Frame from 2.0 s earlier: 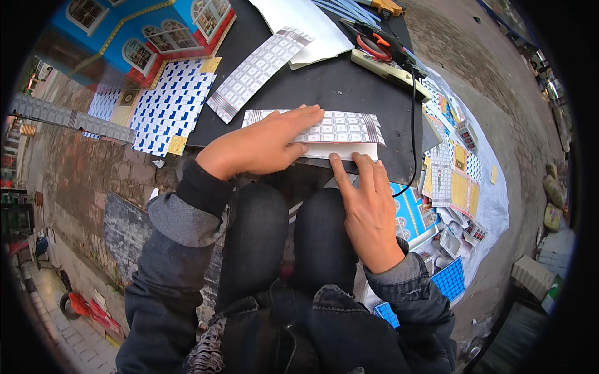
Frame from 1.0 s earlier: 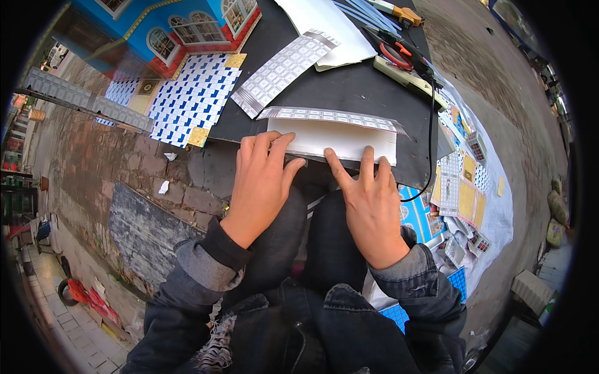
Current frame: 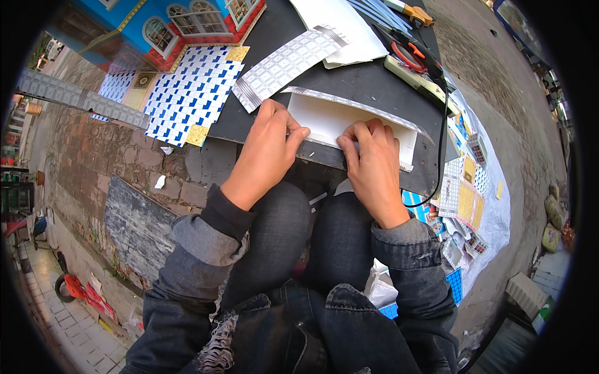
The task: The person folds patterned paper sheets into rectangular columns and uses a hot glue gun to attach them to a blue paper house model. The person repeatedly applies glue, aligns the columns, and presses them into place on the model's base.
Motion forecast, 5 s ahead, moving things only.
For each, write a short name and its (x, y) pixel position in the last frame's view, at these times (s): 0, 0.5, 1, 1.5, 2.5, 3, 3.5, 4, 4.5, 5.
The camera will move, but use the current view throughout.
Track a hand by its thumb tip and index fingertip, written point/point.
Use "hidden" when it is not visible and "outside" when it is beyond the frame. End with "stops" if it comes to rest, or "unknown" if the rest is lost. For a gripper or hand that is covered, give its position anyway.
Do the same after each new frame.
grey patterned paper column: (352, 122) (352, 119) (351, 119) (351, 118) (352, 121) (354, 119) (351, 122) (355, 130) (351, 129) (349, 135)
left hand: (304, 130)/(292, 130) (303, 131)/(294, 127) (303, 133)/(293, 131) (303, 131)/(287, 127) (298, 129)/(286, 117) (288, 126)/(285, 115) (269, 116)/(270, 105) (356, 147)/(370, 121) (355, 150)/(367, 124) (332, 144)/(354, 117)
right hand: (343, 140)/(351, 139) (340, 141)/(348, 140) (338, 144)/(343, 142) (337, 143)/(345, 142) (352, 171)/(334, 143) (333, 161)/(314, 138) (342, 177)/(323, 141) (351, 197)/(339, 166) (361, 202)/(392, 163) (385, 193)/(401, 166)

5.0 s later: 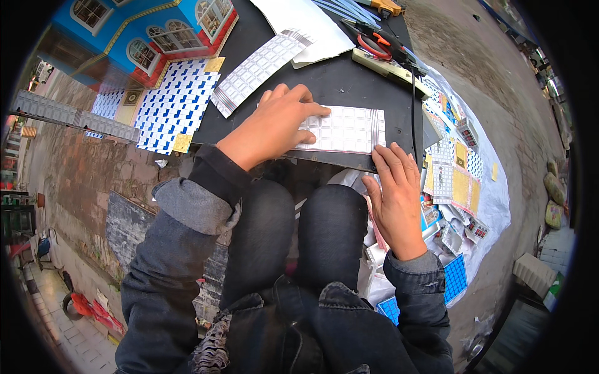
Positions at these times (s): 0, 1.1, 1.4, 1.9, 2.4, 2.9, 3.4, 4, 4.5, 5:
grey patterned paper column: (323, 128) (321, 130) (315, 126) (316, 122) (315, 123) (314, 123) (314, 124) stops
black hot glue gun: (392, 47) (390, 45) (433, 30) (412, 168) (391, 168) (397, 169) (408, 173) (414, 172) (438, 152) (437, 152)
left hand: (308, 139)/(327, 111) (354, 159)/(373, 128) (343, 151)/(357, 110) (341, 138)/(349, 103) (338, 140)/(349, 105) unknown
right hand: (365, 181)/(378, 152) (389, 41)/(396, 68) (437, 61)/(437, 57) (402, 193)/(407, 179) (376, 192)/(386, 176) (384, 195)/(398, 176) (393, 195)/(409, 176) (401, 194)/(415, 176) (433, 176)/(420, 165) (429, 177)/(416, 167)

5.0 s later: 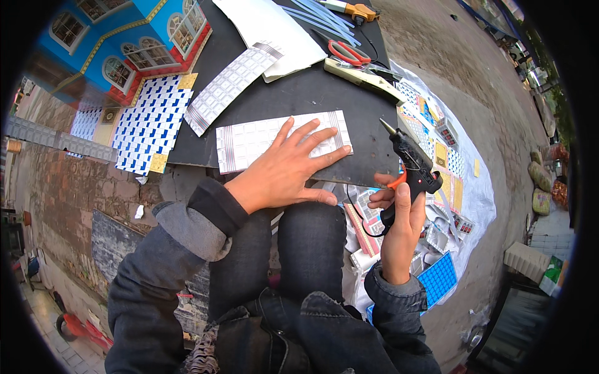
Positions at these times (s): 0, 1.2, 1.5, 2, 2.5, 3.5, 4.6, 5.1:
grey patterned paper column: (284, 140) (297, 130) (300, 127) (300, 127) (299, 128) (298, 131) (299, 134) (292, 135)
black hot glue gun: (413, 160) (373, 166) (374, 166) (376, 163) (364, 168) (332, 185) (404, 142) (365, 93)
right hand: (407, 184)/(393, 175) (359, 189)/(375, 167) (361, 189)/(375, 169) (363, 184)/(378, 170) (355, 191)/(373, 167) (322, 207)/(340, 181) (398, 160)/(397, 175) (376, 99)/(395, 103)

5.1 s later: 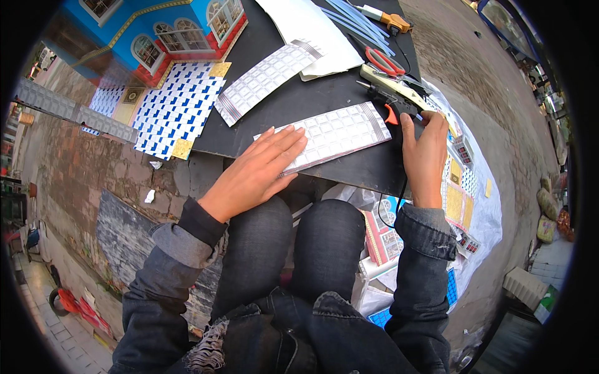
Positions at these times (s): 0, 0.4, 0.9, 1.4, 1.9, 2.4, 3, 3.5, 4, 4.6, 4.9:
grey patterned paper column: (324, 137) (321, 138) (322, 137) (322, 137) (324, 137) (322, 137) (321, 138) (323, 138) (322, 136) (307, 162) (312, 160)
left hand: (292, 177)/(309, 137) (291, 177)/(307, 142) (296, 185)/(314, 149) (275, 178)/(290, 161) (293, 189)/(298, 160) (298, 207)/(313, 163) (277, 178)/(300, 165) (278, 173)/(277, 169) (277, 173)/(280, 159) (227, 166)/(219, 168) (228, 145)/(226, 156)
right hand: (408, 111)/(425, 117) (363, 173)/(339, 147) (360, 177)/(336, 153) (361, 171)/(340, 153) (358, 177)/(340, 153) (385, 175)/(369, 150) (371, 172)/(354, 148) (373, 179)/(363, 147) (302, 185)/(291, 168) (370, 152)/(369, 151) (391, 158)/(382, 159)

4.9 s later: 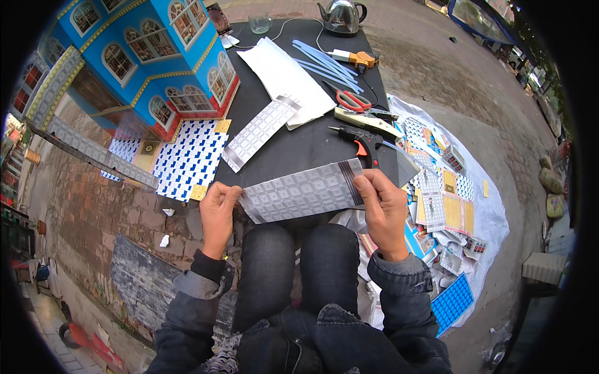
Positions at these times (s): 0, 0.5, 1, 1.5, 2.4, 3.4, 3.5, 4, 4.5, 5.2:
grey patterned paper column: (301, 192) (306, 142) (284, 112) (277, 119) (318, 123) (332, 143) (331, 143) (315, 147) (300, 148) (303, 154)
red-handled scissors: (349, 98) (349, 98) (344, 97) (356, 99) (322, 180) stops
left hand: (236, 187)/(235, 196) (292, 180)/(318, 168) (288, 151)/(301, 139) (287, 156)/(299, 150) (310, 183)/(309, 163) (325, 185)/(327, 174) (324, 186)/(326, 174) (318, 182)/(298, 143) (308, 184)/(298, 141) (305, 189)/(306, 143)
right hand: (357, 179)/(353, 181) (311, 211)/(306, 190) (353, 96)/(361, 92) (361, 114)/(365, 109) (315, 150)/(340, 124) (329, 139)/(326, 133) (329, 137)/(327, 129) (308, 153)/(332, 102) (328, 145)/(315, 128) (329, 165)/(300, 142)

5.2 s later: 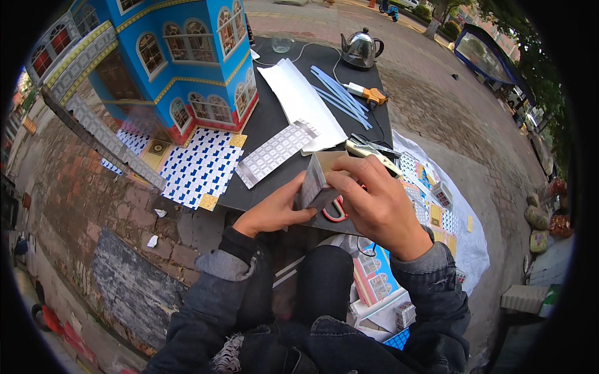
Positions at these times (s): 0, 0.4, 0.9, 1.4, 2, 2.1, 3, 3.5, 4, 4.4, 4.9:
grey patterned paper column: (321, 182) (328, 172) (330, 178) (337, 184) (329, 186) (330, 185) (298, 251) (205, 209) (191, 198) (186, 191) (202, 179)
flat grey patterned paper sheet: (276, 152) (276, 152) (276, 152) (276, 152) (276, 152) (276, 152) (276, 152) (273, 152) (325, 99) (331, 97) (331, 97)
blue paper house model: (173, 80) (173, 80) (173, 80) (173, 80) (173, 80) (173, 80) (173, 80) (173, 80) (173, 80) (175, 85) (184, 96)
left hand: (315, 214)/(320, 172) (325, 187)/(319, 142) (324, 166)/(324, 138) (326, 173)/(335, 155) (313, 173)/(330, 159) (309, 172)/(329, 156) (341, 246)/(329, 204) (256, 208)/(240, 189) (232, 204)/(221, 191) (229, 178)/(212, 157) (252, 182)/(242, 157)
right hand: (348, 196)/(330, 175) (340, 192)/(333, 169) (349, 186)/(337, 161) (351, 173)/(352, 163) (336, 195)/(341, 175) (335, 194)/(340, 170) (354, 208)/(335, 193) (284, 179)/(286, 162) (307, 118)/(314, 104) (261, 86)/(265, 71) (281, 114)/(267, 101)

